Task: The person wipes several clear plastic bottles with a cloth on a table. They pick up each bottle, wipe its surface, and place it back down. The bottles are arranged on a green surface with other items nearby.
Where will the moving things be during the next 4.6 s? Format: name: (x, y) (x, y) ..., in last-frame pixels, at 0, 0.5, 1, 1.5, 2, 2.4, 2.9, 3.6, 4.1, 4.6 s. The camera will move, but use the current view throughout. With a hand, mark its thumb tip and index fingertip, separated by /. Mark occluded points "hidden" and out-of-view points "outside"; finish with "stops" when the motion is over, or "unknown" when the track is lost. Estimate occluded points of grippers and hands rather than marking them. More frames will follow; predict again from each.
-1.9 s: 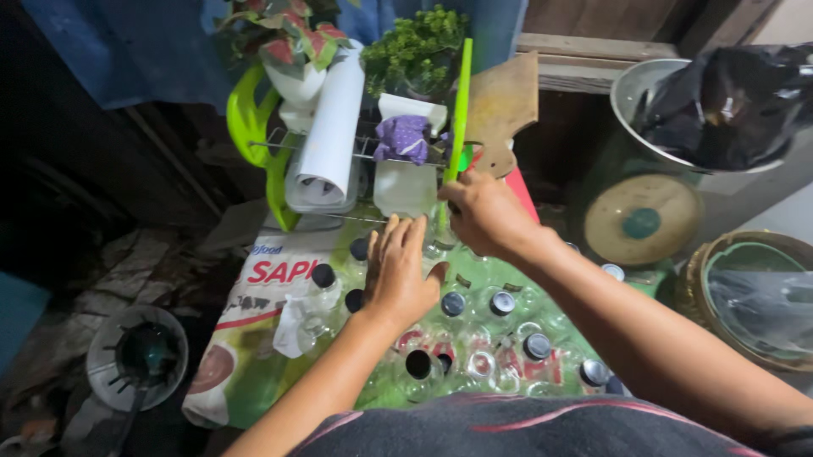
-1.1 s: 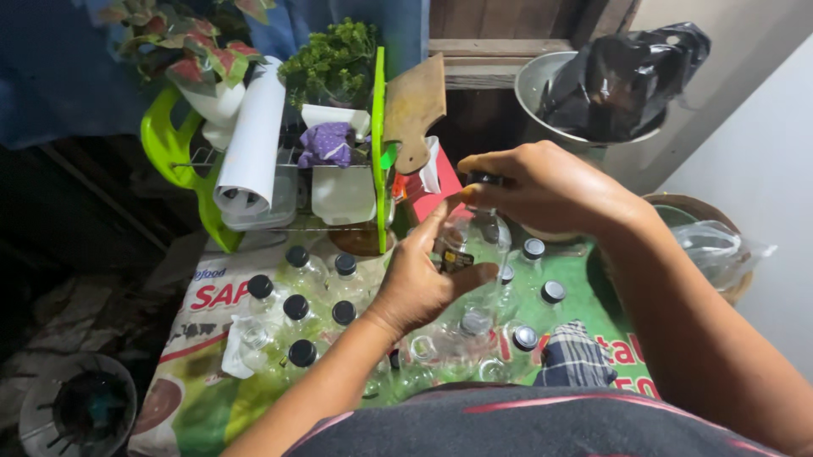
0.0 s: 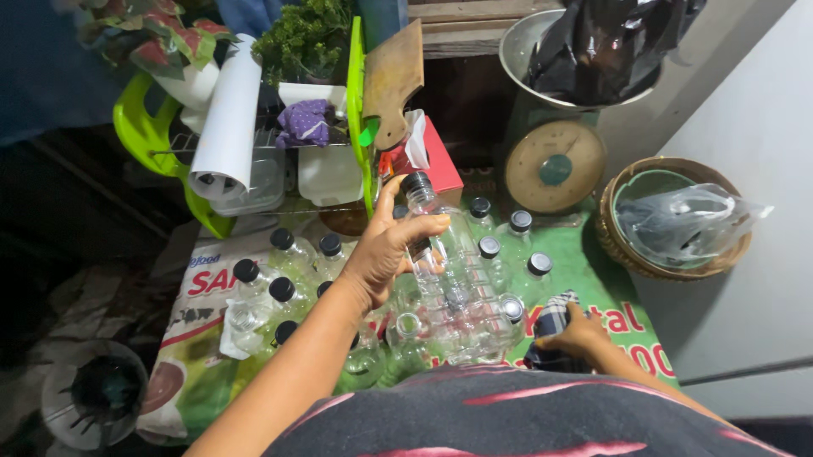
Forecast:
clear plastic bottle with black cap: (452, 275) (447, 273) (448, 277) (420, 301) (411, 298) (407, 289) (387, 277) (408, 288) (397, 298) (401, 293)
blue and white checkered cloth: (555, 336) (577, 298) (522, 189) (385, 282) (387, 268) (383, 233) (381, 283) (424, 219) (376, 297) (403, 235)
left hand: (439, 225)/(414, 178) (436, 220)/(409, 172) (428, 215)/(426, 175) (391, 188)/(398, 180) (383, 177)/(390, 178) (389, 185)/(407, 172) (346, 189)/(372, 196) (386, 199)/(410, 212) (383, 202)/(402, 216) (378, 202)/(408, 212)
right hand: (541, 343)/(571, 305) (575, 295)/(593, 294) (517, 191)/(535, 139) (404, 308)/(381, 257) (393, 286)/(376, 244) (390, 244)/(379, 204) (392, 299)/(382, 248) (411, 208)/(403, 184) (383, 320)/(361, 278) (395, 234)/(394, 196)

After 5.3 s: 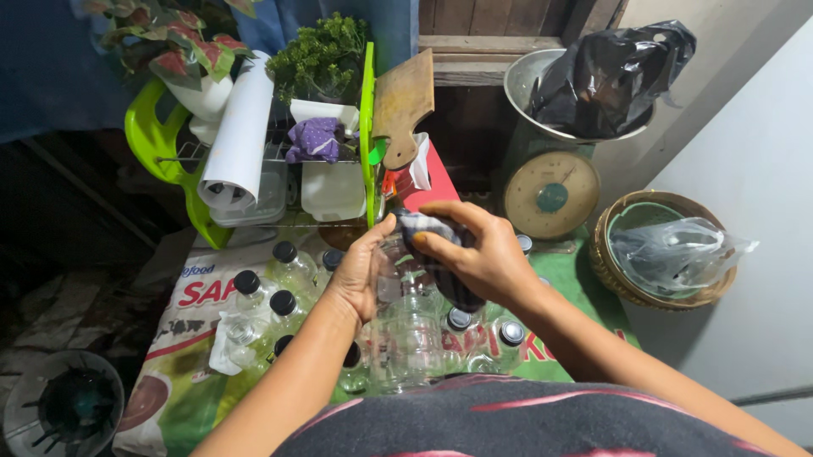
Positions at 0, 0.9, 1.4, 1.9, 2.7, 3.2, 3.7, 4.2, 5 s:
clear plastic bottle with black cap: (406, 305) (426, 316) (406, 312) (418, 303) (426, 295) (408, 297) (416, 294) (401, 288) (417, 296)
blue and white checkered cloth: (438, 244) (456, 244) (420, 304) (445, 257) (462, 242) (437, 275) (457, 236) (435, 301) (449, 238)
left hand: (389, 219)/(413, 227) (414, 255)/(446, 280) (387, 234)/(427, 252) (392, 245)/(429, 257) (392, 241)/(432, 255) (388, 232)/(428, 249) (396, 243)/(424, 254) (372, 233)/(402, 240) (407, 245)/(421, 238)
right hand: (418, 242)/(420, 211) (436, 237)/(440, 202) (408, 325)/(401, 276) (428, 254)/(430, 221) (441, 233)/(450, 204) (422, 281)/(421, 241) (436, 229)/(439, 203) (424, 310)/(421, 269) (431, 232)/(438, 202)

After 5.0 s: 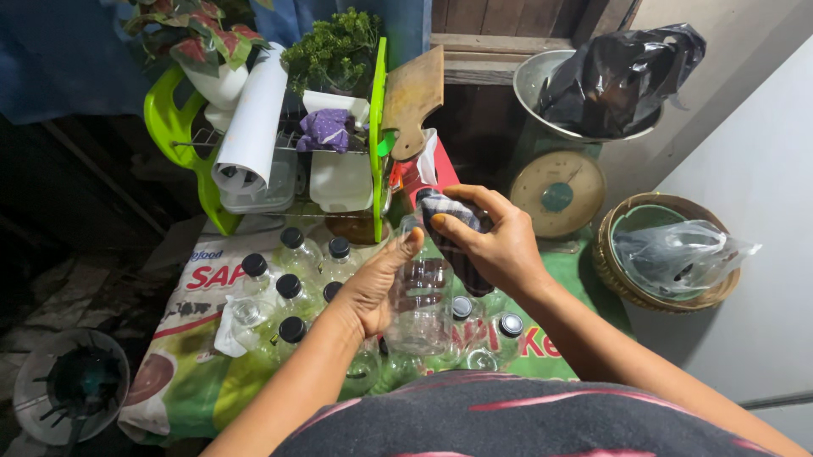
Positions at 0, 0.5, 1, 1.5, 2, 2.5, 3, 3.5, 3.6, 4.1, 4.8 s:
clear plastic bottle with black cap: (420, 286) (403, 274) (414, 282) (414, 275) (419, 284) (403, 264) (400, 261) (417, 265) (420, 267) (421, 271) (413, 263)
blue and white checkered cloth: (455, 228) (437, 271) (454, 239) (450, 246) (460, 237) (439, 254) (434, 245) (460, 224) (467, 217) (464, 215) (454, 223)
left hand: (413, 234)/(427, 230) (385, 222)/(408, 233) (395, 223)/(425, 237) (401, 219)/(429, 229) (410, 219)/(431, 246) (386, 204)/(414, 215) (369, 193)/(411, 201) (389, 209)/(423, 219) (395, 207)/(427, 218) (418, 237)/(431, 228) (397, 209)/(427, 211)
right hand: (438, 221)/(446, 193) (425, 275)/(427, 238) (436, 228)/(440, 206) (433, 249)/(438, 216) (442, 225)/(444, 203) (424, 264)/(423, 227) (420, 252)/(421, 218) (441, 215)/(448, 188) (447, 206)/(453, 182) (446, 199)/(450, 179) (438, 219)/(445, 189)

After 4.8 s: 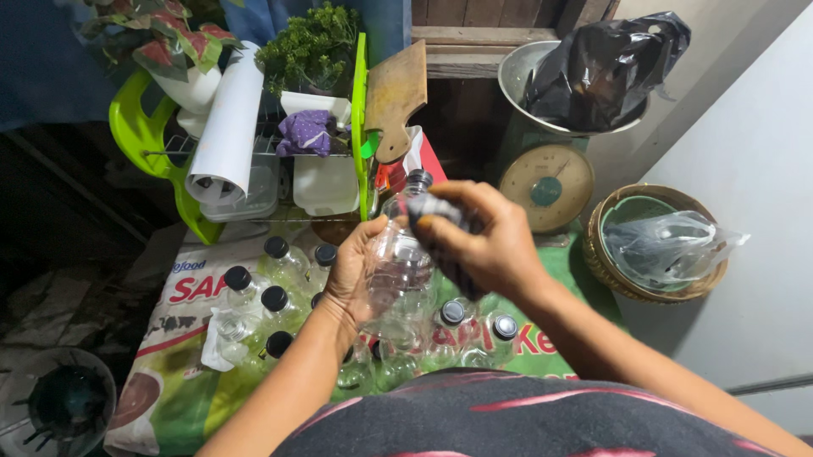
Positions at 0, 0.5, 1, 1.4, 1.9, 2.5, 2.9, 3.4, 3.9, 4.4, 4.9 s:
clear plastic bottle with black cap: (403, 267) (391, 275) (395, 279) (382, 267) (427, 280) (459, 273) (556, 252) (585, 300) (542, 344) stops
blue and white checkered cloth: (442, 226) (420, 265) (447, 232) (436, 278) (474, 258) (451, 209) (459, 217) (447, 226) (435, 231) (448, 248) (474, 272)
left hand: (384, 213)/(414, 213) (372, 214)/(399, 225) (376, 221)/(412, 226) (365, 225)/(380, 213) (416, 263)/(444, 220) (449, 247)/(473, 226) (440, 227)/(444, 216) (427, 234)/(421, 225) (416, 236)/(409, 231) (431, 249)/(427, 246) (458, 259)/(456, 257)
right hand: (426, 222)/(431, 191) (406, 273)/(409, 236) (427, 217)/(429, 193) (418, 270)/(413, 247) (466, 195)/(450, 191) (486, 191)/(468, 188) (582, 172)/(572, 175) (585, 266)/(611, 234) (539, 334)/(556, 306) (525, 309)/(551, 267) (458, 289)/(467, 244)

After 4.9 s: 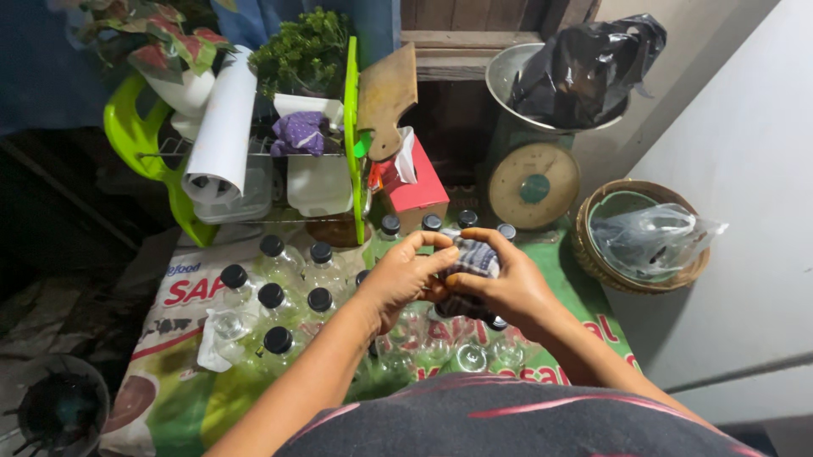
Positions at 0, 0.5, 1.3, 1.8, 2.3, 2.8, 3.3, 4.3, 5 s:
clear plastic bottle with black cap: (386, 241) (390, 243) (390, 243) (397, 193) (424, 268) (434, 295) (431, 298) (430, 297) (408, 319)
blue and white checkered cloth: (467, 267) (491, 256) (473, 256) (483, 228) (512, 218) (480, 235) (466, 239) (459, 228) (410, 306)
left hand: (452, 253)/(450, 252) (395, 235)/(378, 220) (394, 230)/(395, 209) (393, 155)/(380, 130) (407, 165)/(418, 160) (438, 193)/(450, 191) (432, 197)/(449, 192) (408, 211)/(432, 219) (412, 205)/(419, 208)
right hand: (453, 283)/(460, 239) (501, 235)/(485, 234) (482, 235)/(477, 227) (493, 210)/(481, 203) (522, 205)/(513, 174) (473, 256)/(461, 201) (455, 257)/(445, 209) (450, 243)/(438, 201) (410, 344)/(391, 297)

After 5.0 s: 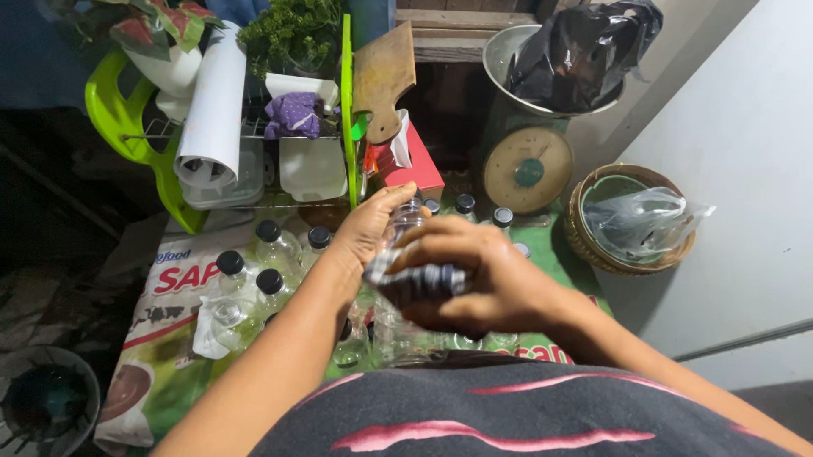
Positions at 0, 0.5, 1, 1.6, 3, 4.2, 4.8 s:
clear plastic bottle with black cap: (409, 298) (427, 278) (416, 300) (409, 274) (418, 269) (440, 267) (443, 262)
blue and white checkered cloth: (419, 282) (452, 196) (442, 272) (441, 230) (454, 194) (487, 197) (491, 184)
left hand: (412, 184)/(418, 188) (411, 182)/(430, 184) (434, 206)/(435, 197) (401, 178)/(429, 189) (400, 181)/(436, 186) (433, 175)/(445, 183) (466, 200)/(445, 169)
right hand: (419, 320)/(400, 273) (436, 215)/(434, 174) (443, 303)/(427, 260) (434, 251)/(428, 206) (448, 201)/(441, 166) (472, 197)/(470, 170) (479, 184)/(475, 156)

